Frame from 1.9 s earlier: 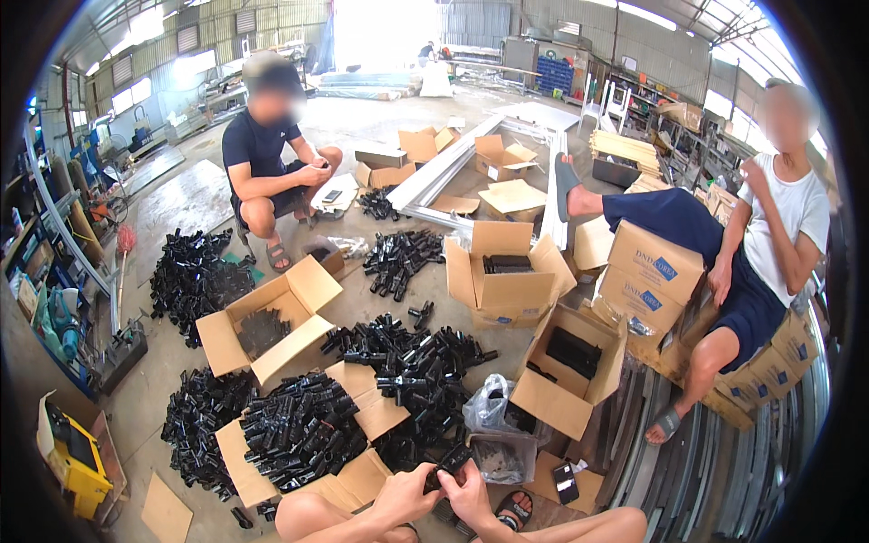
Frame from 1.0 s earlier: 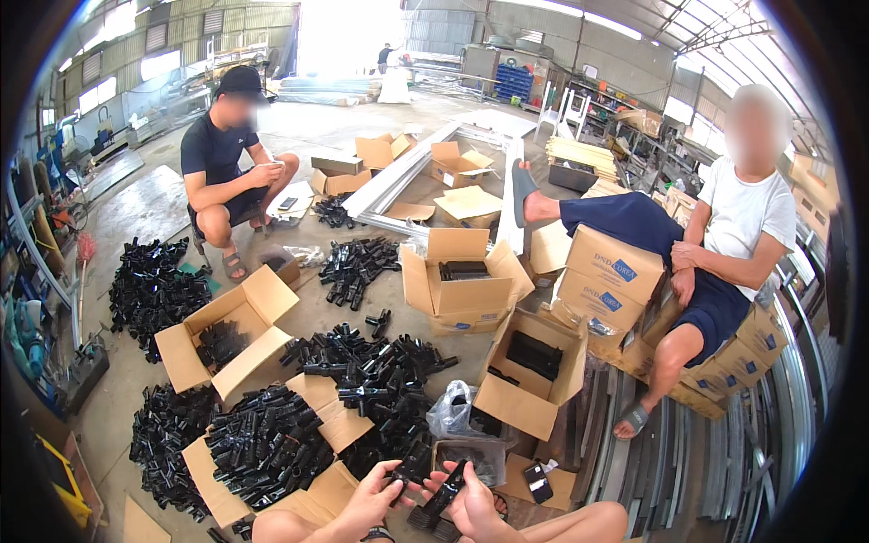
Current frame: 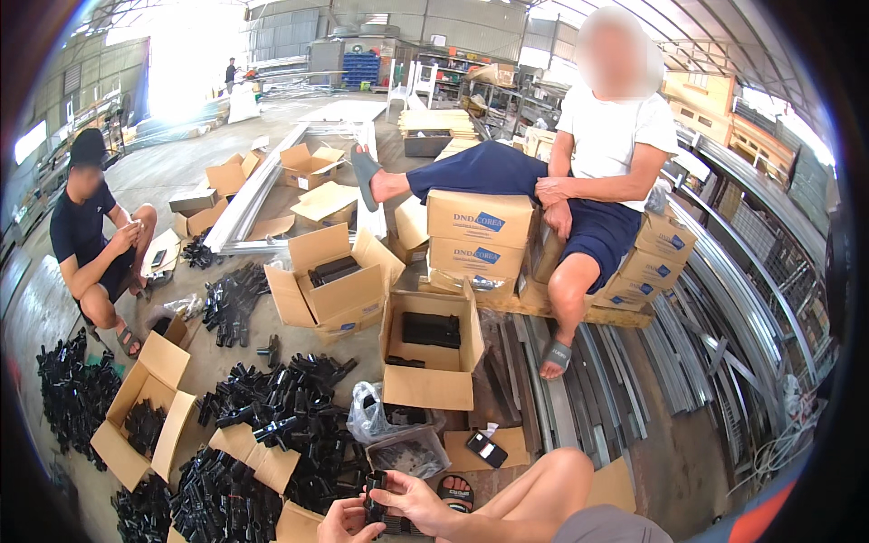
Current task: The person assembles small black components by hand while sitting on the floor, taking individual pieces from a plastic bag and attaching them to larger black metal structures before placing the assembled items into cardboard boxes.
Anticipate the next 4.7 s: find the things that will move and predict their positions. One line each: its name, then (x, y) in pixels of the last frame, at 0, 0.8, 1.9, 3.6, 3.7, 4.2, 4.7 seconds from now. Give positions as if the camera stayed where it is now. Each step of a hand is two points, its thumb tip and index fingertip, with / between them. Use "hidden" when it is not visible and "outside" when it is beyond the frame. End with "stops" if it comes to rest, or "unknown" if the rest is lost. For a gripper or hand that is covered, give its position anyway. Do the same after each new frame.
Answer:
black metal pipe joint: (375, 497) (377, 498) (366, 501) (355, 490) (361, 488) (358, 492) (343, 495)
left hand: (379, 523)/(364, 500) (394, 529)/(383, 513) (383, 534)/(373, 518) (354, 517)/(340, 499) (358, 515)/(343, 497) (353, 520)/(338, 505) (347, 517)/(333, 503)
right hand: (374, 490)/(367, 481) (373, 499)/(373, 457) (361, 491)/(354, 473) (394, 395)/(398, 388) (399, 398)/(405, 388) (397, 402)/(402, 393) (400, 415)/(400, 413)

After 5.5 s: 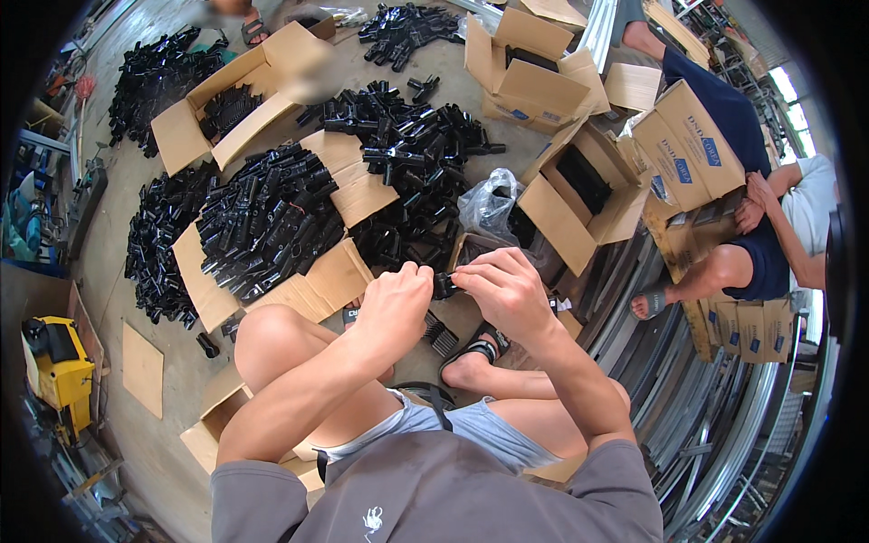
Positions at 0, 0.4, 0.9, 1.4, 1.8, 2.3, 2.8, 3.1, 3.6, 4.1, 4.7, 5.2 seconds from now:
black metal pipe joint: (441, 285) (443, 286) (440, 254) (431, 232) (441, 238) (443, 241) (448, 243) (433, 240) (446, 240) stops
left hand: (416, 306)/(421, 281) (415, 308)/(421, 283) (428, 294)/(436, 234) (432, 279)/(417, 215) (438, 286)/(426, 221) (439, 291)/(431, 226) (443, 292)/(433, 225) (435, 288)/(422, 226) (440, 294)/(429, 228) (444, 292)/(434, 224) (449, 283)/(434, 217) (444, 291)/(434, 216)
right hand: (469, 287)/(462, 280) (469, 292)/(465, 285) (531, 249)/(531, 245) (484, 285)/(478, 276) (492, 274)/(502, 253) (493, 295)/(493, 286) (491, 278)/(492, 279) (501, 281)/(501, 280) (498, 289)/(499, 283) (499, 281)/(499, 276) (509, 250)/(509, 240) (469, 242)/(476, 223)

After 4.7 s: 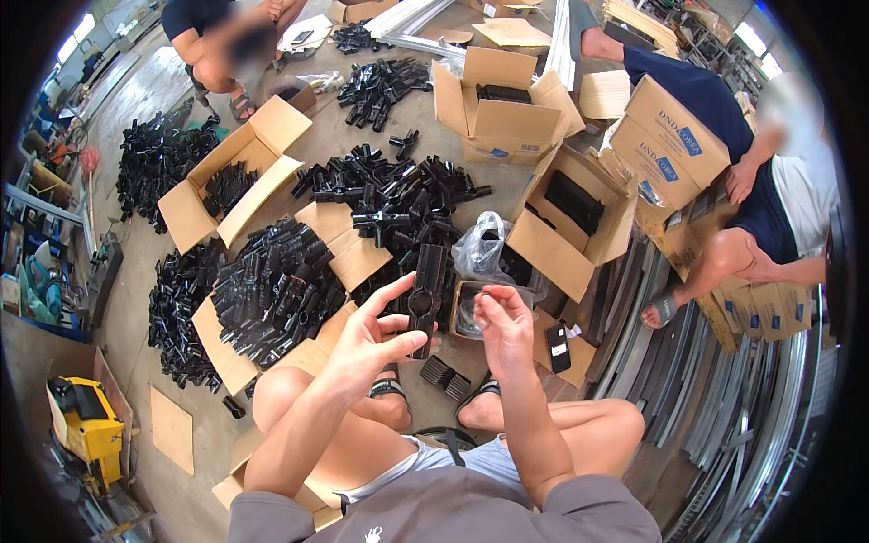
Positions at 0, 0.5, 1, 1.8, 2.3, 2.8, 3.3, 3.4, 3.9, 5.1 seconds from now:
black metal pipe joint: (425, 292) (425, 296) (428, 299) (439, 304) (442, 312) (443, 316) (435, 316) (432, 318) (455, 327) (421, 350)
left hand: (424, 338)/(409, 279) (424, 344)/(408, 279) (425, 347)/(413, 280) (433, 357)/(425, 289) (435, 359)/(426, 292) (433, 366)/(431, 300) (406, 352)/(409, 284) (410, 357)/(413, 290) (421, 358)/(419, 289) (419, 361)/(418, 302)
right hand: (489, 295)/(487, 286) (443, 297)/(447, 278) (449, 294)/(450, 284) (463, 298)/(463, 303) (463, 296)/(463, 312) (478, 293)/(459, 323) (511, 270)/(515, 268) (515, 264)/(520, 260) (504, 268)/(511, 258) (428, 355)/(427, 349)

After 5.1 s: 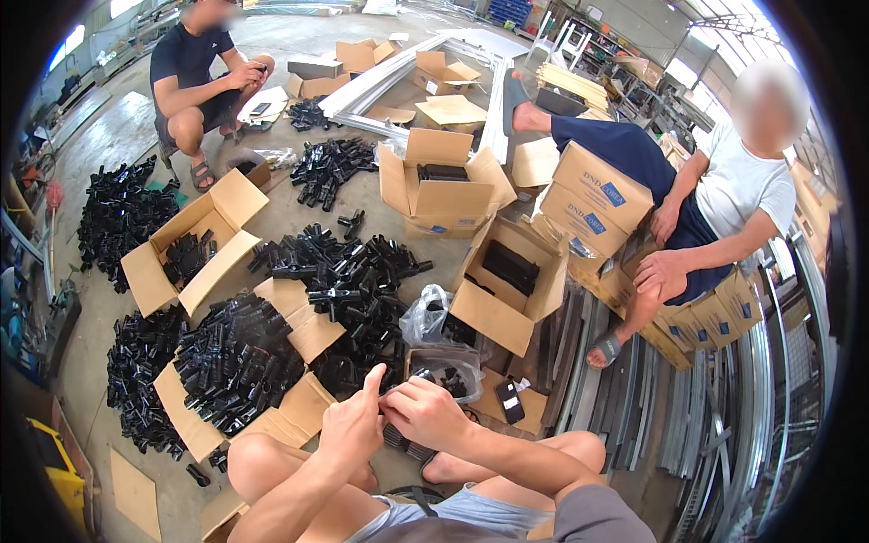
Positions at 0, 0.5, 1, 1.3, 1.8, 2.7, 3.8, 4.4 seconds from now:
black metal pipe joint: (383, 407) (382, 394) (387, 365) (383, 360) (368, 341) (370, 336) (379, 346) (385, 345)
left hand: (382, 418)/(377, 364) (384, 415)/(377, 388) (383, 398)/(362, 380) (378, 395)/(363, 380) (363, 374)/(355, 366) (382, 378)/(365, 369) (375, 386)/(362, 375) (377, 388)/(364, 375)
right hand: (390, 411)/(388, 406) (391, 413)/(391, 406) (439, 419)/(436, 417) (409, 434)/(402, 429) (384, 374)/(385, 359) (383, 372)/(383, 359) (390, 376)/(394, 382) (392, 376)/(398, 373)

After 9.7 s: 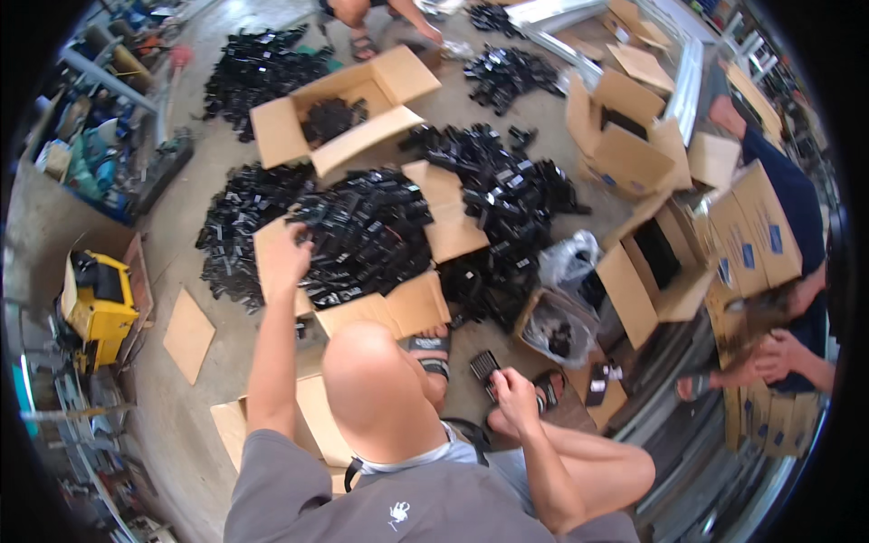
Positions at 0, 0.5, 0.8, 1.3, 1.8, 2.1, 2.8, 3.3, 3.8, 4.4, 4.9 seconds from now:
black metal clamp piece: (494, 386) (495, 384) (495, 384) (498, 360) (488, 347) (512, 328) (524, 321) (546, 318) (540, 319) (532, 313) (539, 317)
left hand: (305, 245)/(298, 228) (340, 230)/(333, 197) (462, 299)/(473, 260) (540, 301)/(555, 272) (517, 342)/(509, 318) (524, 339)/(508, 334) (528, 310)/(525, 310) (546, 328)/(547, 312) (548, 327)/(544, 289) (542, 317)/(543, 276) (545, 324)/(553, 285)
right hand: (496, 373)/(495, 378) (501, 375)/(506, 373) (502, 373)/(504, 370) (504, 369)/(510, 364) (490, 350)/(489, 347) (507, 329)/(513, 317) (526, 334)/(536, 314) (553, 344)/(558, 326) (547, 343)/(549, 322) (535, 350)/(534, 322) (532, 350)/(524, 333)

